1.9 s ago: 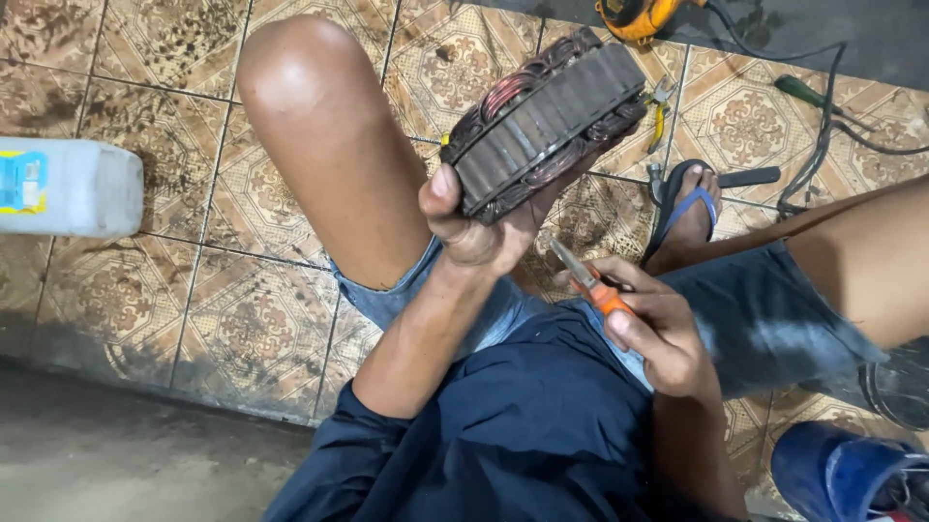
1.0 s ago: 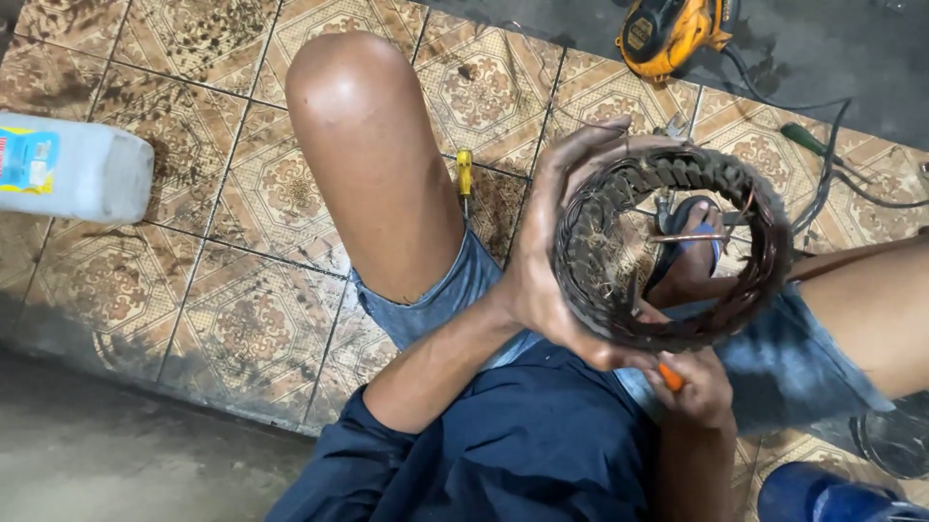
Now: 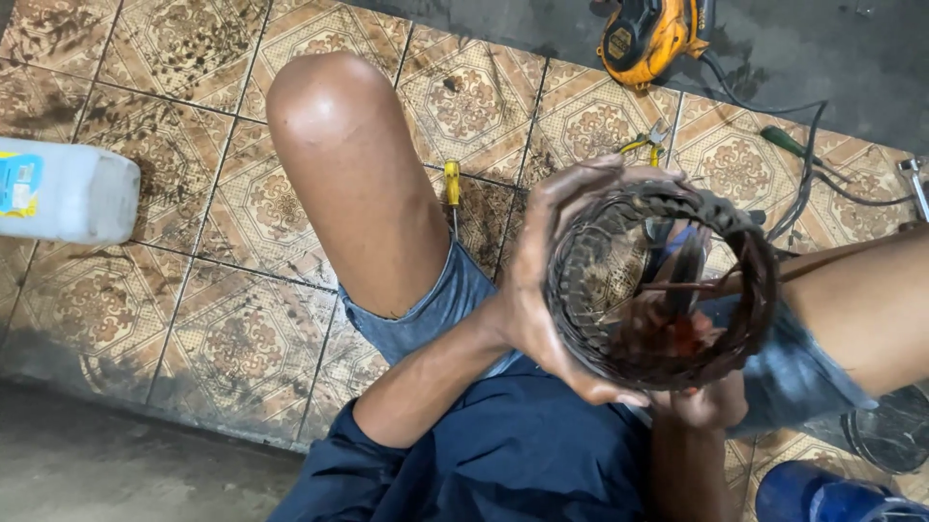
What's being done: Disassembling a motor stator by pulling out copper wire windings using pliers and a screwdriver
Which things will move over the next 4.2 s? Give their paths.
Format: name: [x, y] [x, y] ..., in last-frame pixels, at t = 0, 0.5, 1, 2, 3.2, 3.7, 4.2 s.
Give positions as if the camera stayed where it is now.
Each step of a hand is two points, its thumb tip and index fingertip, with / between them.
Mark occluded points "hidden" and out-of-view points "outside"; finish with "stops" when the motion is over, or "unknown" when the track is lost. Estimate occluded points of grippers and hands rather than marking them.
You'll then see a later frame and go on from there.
motor stator with copper windings: [662, 286] [631, 265] [624, 269] [660, 340] [667, 369] [680, 355] [637, 276]
orange-handled needle-nose pliers: [676, 312] [666, 282] [622, 298] outside [748, 377] [835, 323] [643, 315]
left hand: [637, 387]/[599, 170] [602, 369]/[566, 150] [605, 358]/[577, 158] [617, 428]/[642, 237] [605, 448]/[674, 271] [626, 440]/[697, 252] [618, 363]/[580, 164]
right hand: [689, 363]/[674, 313] [664, 341]/[646, 326] [635, 353]/[602, 323] outside/[915, 371] [780, 412]/[808, 444] [848, 323]/[802, 344] [653, 359]/[642, 349]

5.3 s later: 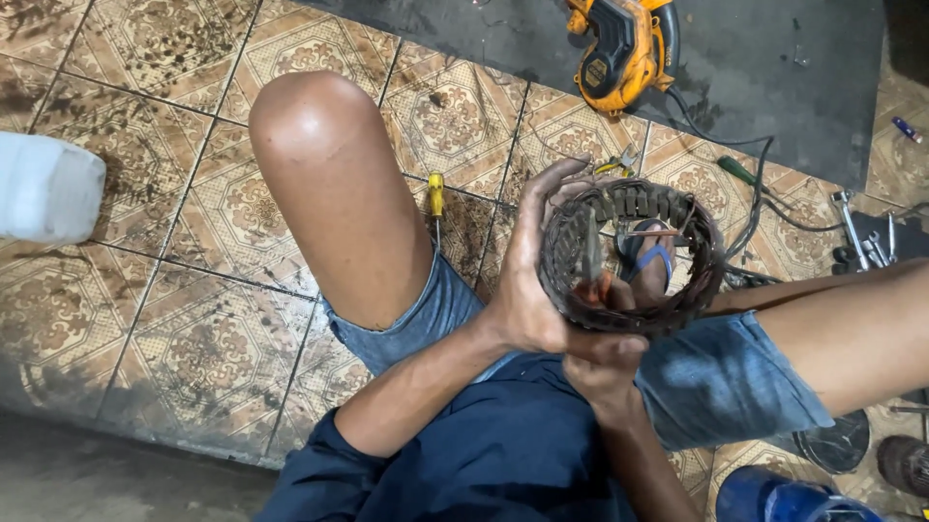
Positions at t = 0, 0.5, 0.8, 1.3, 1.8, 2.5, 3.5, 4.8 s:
motor stator with copper windings: [631, 258] [633, 257] [618, 252] [620, 257] [617, 250] [591, 229] [612, 266] [612, 258]
orange-handled needle-nose pliers: [592, 283] [614, 366] [585, 338] [588, 303] [590, 323] [588, 330] [615, 321] [613, 314]
left hand: [628, 342]/[572, 162] [629, 339]/[580, 167] [617, 334]/[560, 163] [619, 341]/[559, 167] [619, 333]/[555, 161] [524, 272]/[557, 157] [589, 362]/[553, 168] [602, 340]/[554, 165]
right hand: [587, 319]/[601, 282] [617, 373]/[635, 360] [606, 341]/[598, 342] [612, 325]/[591, 299] [612, 324]/[588, 298] [607, 341]/[601, 373] [626, 339]/[589, 309] [614, 367]/[625, 335]

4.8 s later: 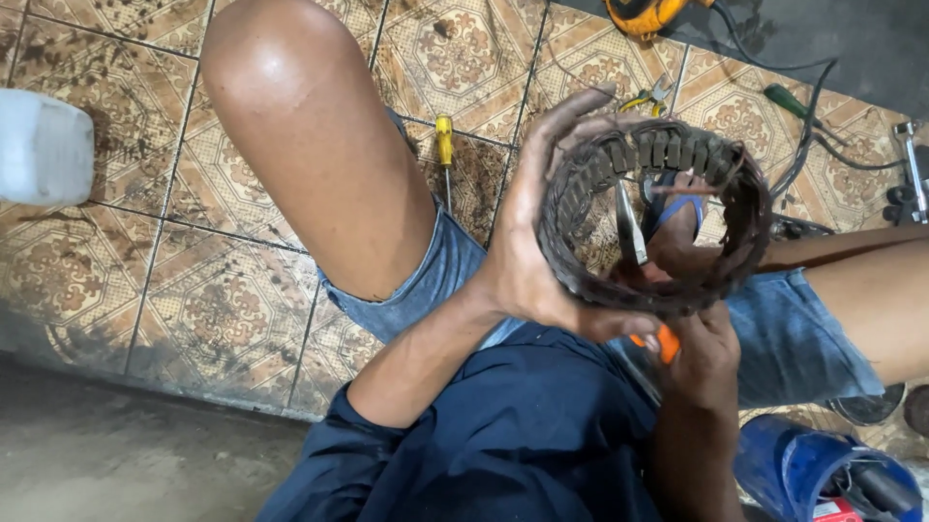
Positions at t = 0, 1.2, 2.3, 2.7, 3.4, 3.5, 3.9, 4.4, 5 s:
motor stator with copper windings: [653, 218] [594, 139] [691, 229] [694, 229] [686, 249] [686, 253] [689, 264] [683, 263] [687, 271]
orange-handled needle-nose pliers: [642, 271] [658, 264] [816, 216] [816, 222] [638, 307] [641, 301] [648, 280] [660, 278] [647, 284]
left hand: [636, 314]/[583, 100] [526, 189]/[537, 86] [683, 336]/[593, 123] [684, 336]/[597, 116] [659, 356]/[603, 132] [660, 361]/[609, 138] [658, 370]/[615, 148] [653, 367]/[624, 144] [652, 374]/[637, 154]
right hand: [641, 329]/[655, 294] [680, 291]/[658, 291] [767, 305]/[758, 213] [766, 308]/[737, 241] [666, 353]/[651, 349] [625, 326]/[643, 301] [648, 343]/[667, 312] [705, 358]/[678, 309] [656, 351]/[671, 304]

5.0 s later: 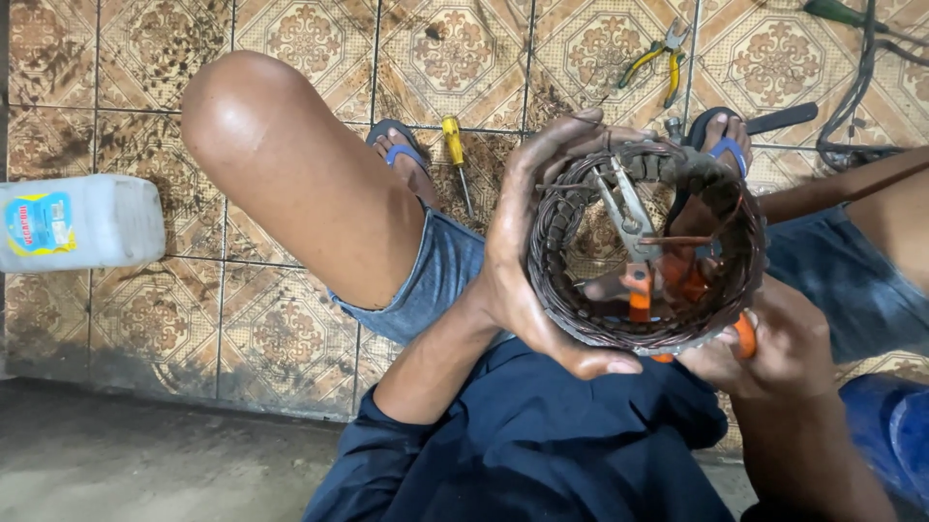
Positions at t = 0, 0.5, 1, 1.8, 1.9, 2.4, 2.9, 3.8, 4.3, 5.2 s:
motor stator with copper windings: [644, 246] [645, 250] [640, 252] [643, 268] [643, 269] [642, 265] [634, 260] [596, 153] [566, 142] [562, 134]
orange-handled needle-nose pliers: [649, 258] [657, 258] [656, 260] [632, 290] [633, 291] [642, 279] [638, 269] [593, 232] [636, 250] [608, 212]
left hand: [634, 356]/[565, 137] [627, 358]/[574, 128] [625, 359]/[574, 139] [609, 369]/[578, 140] [616, 371]/[581, 142] [610, 368]/[581, 137] [601, 359]/[578, 128] [517, 180]/[558, 101] [475, 162]/[545, 121] [474, 148]/[534, 100]
right hand: [668, 327]/[678, 275] [678, 330]/[668, 276] [684, 330]/[689, 284] [661, 304]/[622, 290] [665, 305]/[639, 318] [643, 310]/[626, 316] [631, 312]/[618, 313] [588, 253]/[580, 266] [635, 279]/[623, 259] [652, 207]/[628, 241]

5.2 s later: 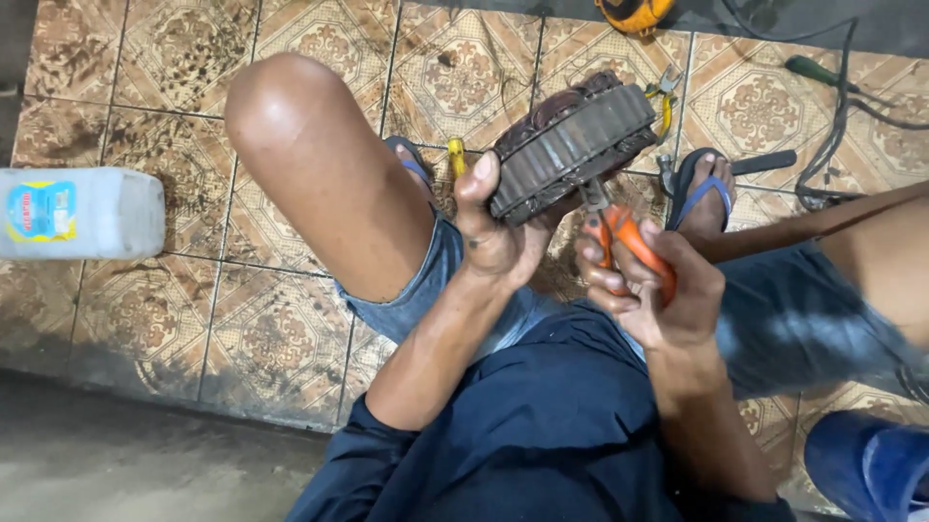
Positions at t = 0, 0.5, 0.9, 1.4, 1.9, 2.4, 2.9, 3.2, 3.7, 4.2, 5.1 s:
motor stator with copper windings: [570, 148] [551, 138] [570, 145] [575, 153] [591, 180] [664, 201] [594, 186] [586, 178] [539, 149] [555, 159] [613, 244]
orange-handled needle-nose pliers: [610, 220] [606, 216] [612, 216] [615, 218] [608, 237] [699, 266] [620, 241] [614, 239] [678, 238] [675, 238] [655, 254]
left hand: [490, 156]/[547, 116] [467, 146]/[531, 119] [492, 152]/[558, 127] [505, 153]/[540, 105] [555, 204]/[567, 113] [655, 259]/[645, 157] [522, 206]/[578, 165] [524, 195]/[567, 157] [472, 184]/[542, 116] [489, 194]/[551, 128] [585, 323]/[579, 161]
right hand: [650, 218]/[627, 248] [632, 225]/[626, 269] [609, 249]/[617, 249] [651, 209]/[632, 238] [607, 247]/[596, 262] [682, 267]/[688, 278] [650, 221]/[640, 256] [635, 224]/[643, 278] [667, 254]/[660, 244] [683, 250]/[659, 264] [661, 283]/[647, 268]

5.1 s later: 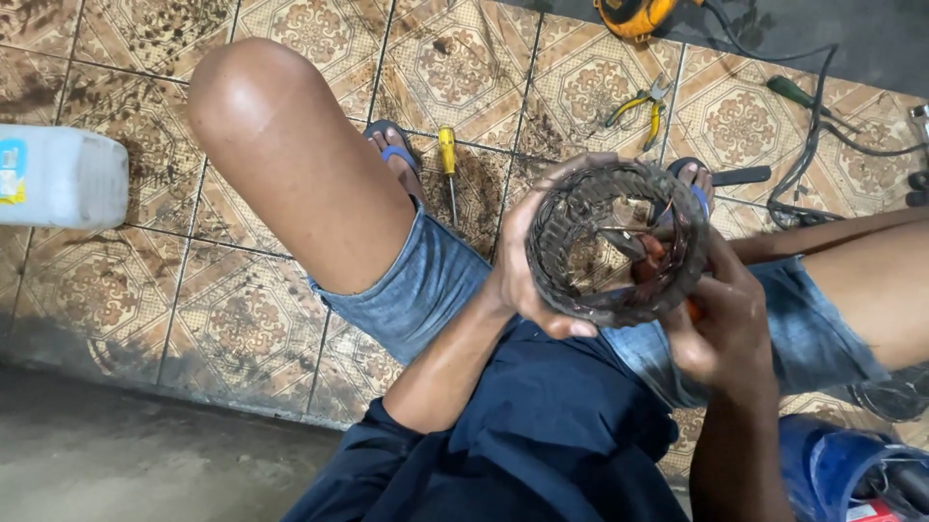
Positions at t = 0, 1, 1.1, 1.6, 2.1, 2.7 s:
motor stator with copper windings: [617, 242] [630, 270] [631, 270] [630, 270] [644, 284] [651, 301]
orange-handled needle-nose pliers: [650, 255] [653, 293] [651, 295] [683, 292] [668, 293] [659, 306]
left hand: [584, 320]/[587, 156] [596, 354]/[609, 181] [594, 358]/[613, 182] [599, 357]/[617, 178] [613, 370]/[636, 197] [606, 383]/[645, 214]
right hand: [655, 284]/[642, 269] [655, 322]/[647, 306] [653, 323]/[645, 309] [691, 332]/[679, 321] [717, 302]/[667, 293] [710, 325]/[694, 307]

